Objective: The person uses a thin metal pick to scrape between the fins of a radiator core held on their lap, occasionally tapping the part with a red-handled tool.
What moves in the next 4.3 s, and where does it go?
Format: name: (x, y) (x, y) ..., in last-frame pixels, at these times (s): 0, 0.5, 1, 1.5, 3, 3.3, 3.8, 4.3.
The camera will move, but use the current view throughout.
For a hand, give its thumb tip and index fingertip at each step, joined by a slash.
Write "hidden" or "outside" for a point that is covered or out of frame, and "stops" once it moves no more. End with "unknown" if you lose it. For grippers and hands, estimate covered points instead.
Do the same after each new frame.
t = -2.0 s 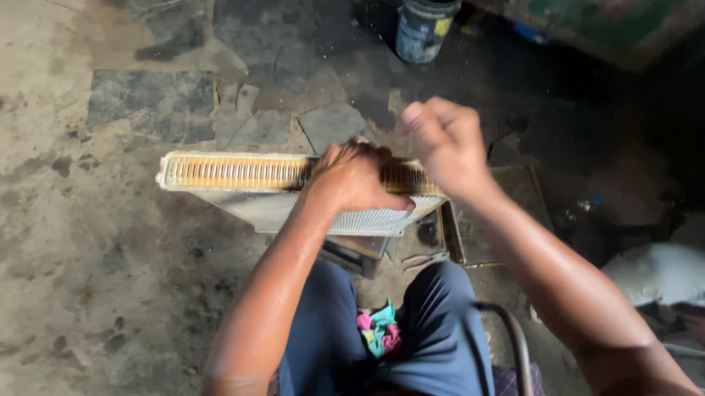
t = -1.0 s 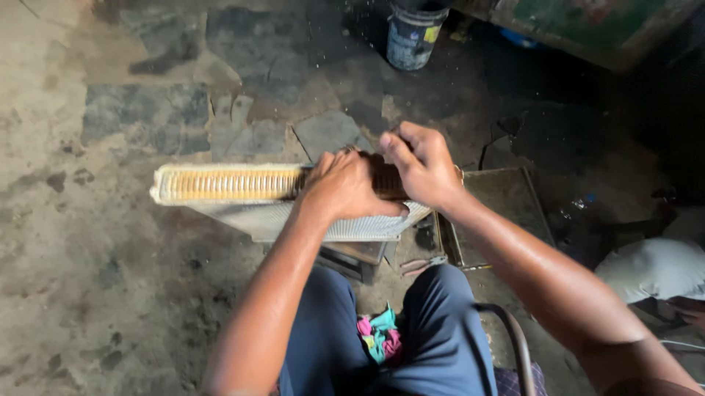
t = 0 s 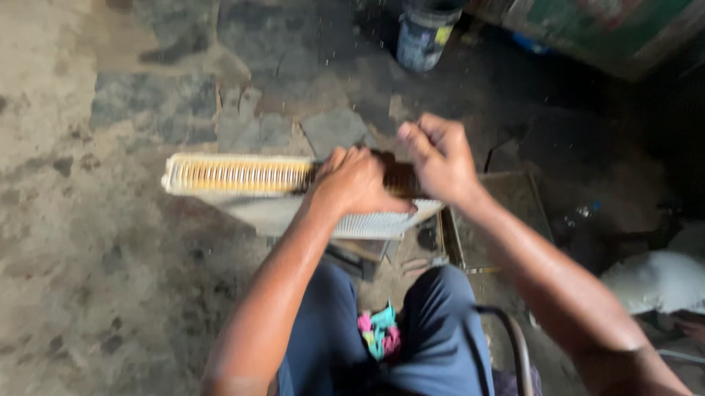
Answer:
thin metal rod with red handle: (457, 154) (453, 157) (440, 173) (518, 122) (522, 132) stops
right hand: (398, 121)/(411, 147) (449, 62)/(442, 91) (429, 94)/(425, 114) (684, 12)/(673, 62) (694, 40)/outside (679, 55)/outside (677, 57)/outside outside

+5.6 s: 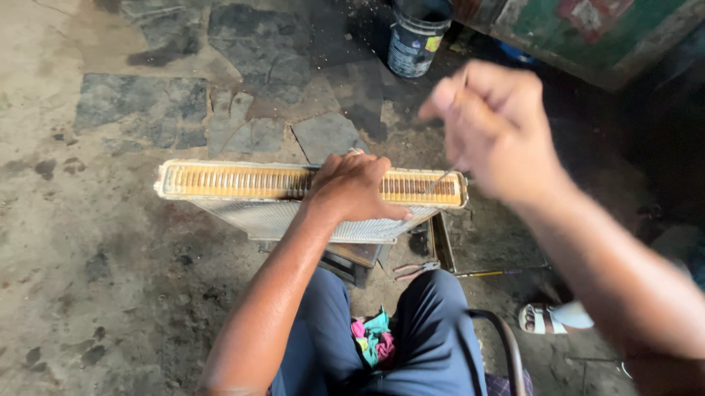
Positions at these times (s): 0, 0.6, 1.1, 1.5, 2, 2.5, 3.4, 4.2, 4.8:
radiator core with yellowish header: (310, 205) (307, 209) (316, 203) (313, 200) (309, 203) (322, 198) (306, 195) stops
thin metal rod with red handle: (446, 175) (432, 178) (467, 143) (487, 138) (461, 149) (445, 156) (423, 158) (433, 159) (479, 141)
left hand: (404, 220)/(379, 183) (401, 215)/(386, 169) (403, 214)/(382, 183) (402, 213)/(374, 183) (397, 213)/(376, 175) (400, 303)/(384, 267) (422, 392)/(417, 331) (385, 209)/(376, 147) (376, 207)/(373, 156)
right hand: (454, 91)/(447, 119) (417, 181)/(417, 162) (469, 141)/(488, 109) (507, 91)/(498, 119) (420, 164)/(426, 170) (434, 152)/(434, 170) (422, 146)/(426, 163) (422, 169)/(426, 132) (492, 128)/(526, 75)

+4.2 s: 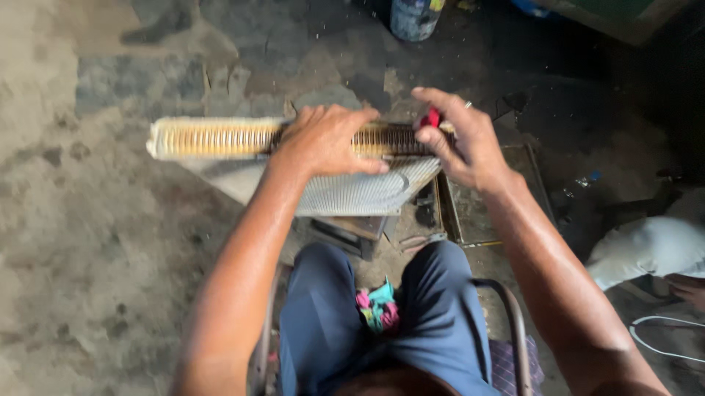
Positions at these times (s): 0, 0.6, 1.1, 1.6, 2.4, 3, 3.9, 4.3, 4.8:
thin metal rod with red handle: (431, 120) (476, 91) (439, 102) (454, 111) (432, 129) (440, 124) (445, 121) (431, 134) (456, 112)
left hand: (384, 178)/(373, 115) (375, 177)/(371, 124) (372, 178)/(370, 132) (376, 181)/(371, 128) stops
right hand: (419, 131)/(422, 91) (488, 74)/(526, 12) (435, 104)/(430, 74) (444, 113)/(459, 71) (415, 135)/(425, 100) (427, 131)/(435, 97) (428, 129)/(444, 89) (417, 144)/(423, 108) (437, 119)/(454, 77)

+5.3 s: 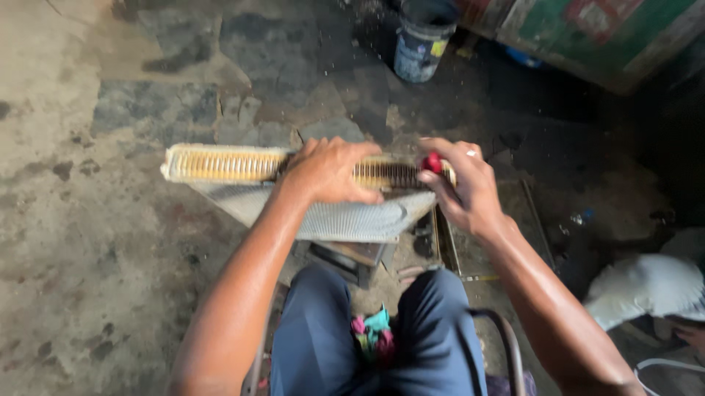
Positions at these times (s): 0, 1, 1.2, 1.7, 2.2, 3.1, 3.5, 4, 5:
thin metal rod with red handle: (431, 164) (480, 129) (464, 122) (445, 162) (442, 148) (467, 135) (443, 145) (476, 134) (477, 138)
right hand: (416, 169)/(423, 138) (475, 127)/(499, 86) (449, 116)/(470, 79) (430, 162)/(443, 134) (426, 150)/(439, 117) (476, 124)/(500, 81) (429, 156)/(444, 124) (474, 134)/(488, 109) (455, 141)/(471, 115)

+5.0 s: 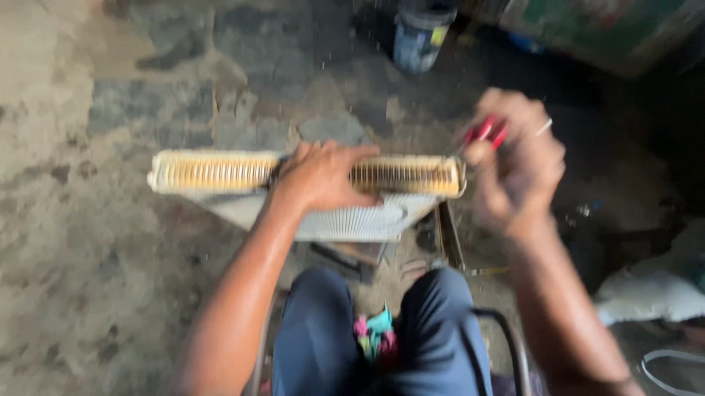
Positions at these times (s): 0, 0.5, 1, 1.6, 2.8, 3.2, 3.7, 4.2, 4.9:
thin metal rod with red handle: (474, 140) (422, 171) (460, 131) (461, 149) (472, 106) (434, 129) (429, 132) (431, 155) (439, 156)
left hand: (375, 210)/(373, 147) (374, 212)/(371, 155) (372, 215)/(370, 156) (370, 212)/(369, 156) (373, 215)/(370, 157) (373, 214)/(372, 158) (375, 209)/(365, 172) (373, 211)/(370, 155) (377, 212)/(369, 159)
right hand: (450, 144)/(466, 115) (413, 183)/(417, 154) (447, 124)/(471, 79) (470, 143)/(482, 112) outside outside (424, 109)/(432, 72) (474, 38)/(469, 102) (401, 124)/(404, 152)

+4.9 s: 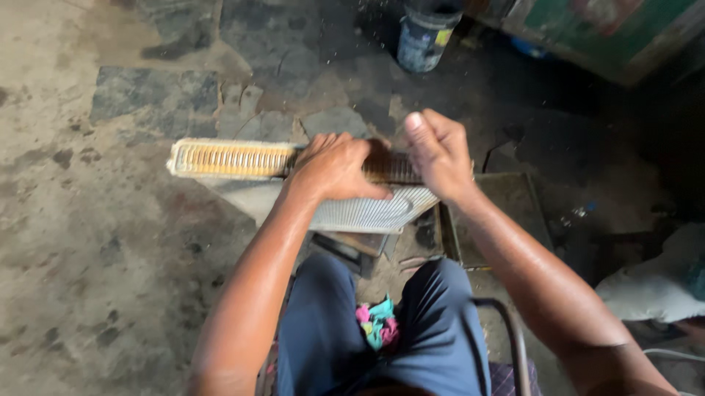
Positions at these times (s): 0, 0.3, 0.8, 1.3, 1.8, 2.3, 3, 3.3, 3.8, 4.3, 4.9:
thin metal rod with red handle: (453, 144) (456, 145) (453, 136) (442, 147) (433, 156) (448, 151) (450, 149) (451, 148) (440, 153) (446, 161) hidden
right hand: (414, 118)/(415, 145) (511, 56)/(478, 88) (496, 10)/(468, 49) (420, 117)/(415, 140) (433, 68)/(424, 93) (470, 67)/(453, 94) (472, 85)/(455, 107) (500, 38)/(469, 72) (450, 36)/(435, 71) (472, 77)/(456, 102) (403, 125)/(412, 148)

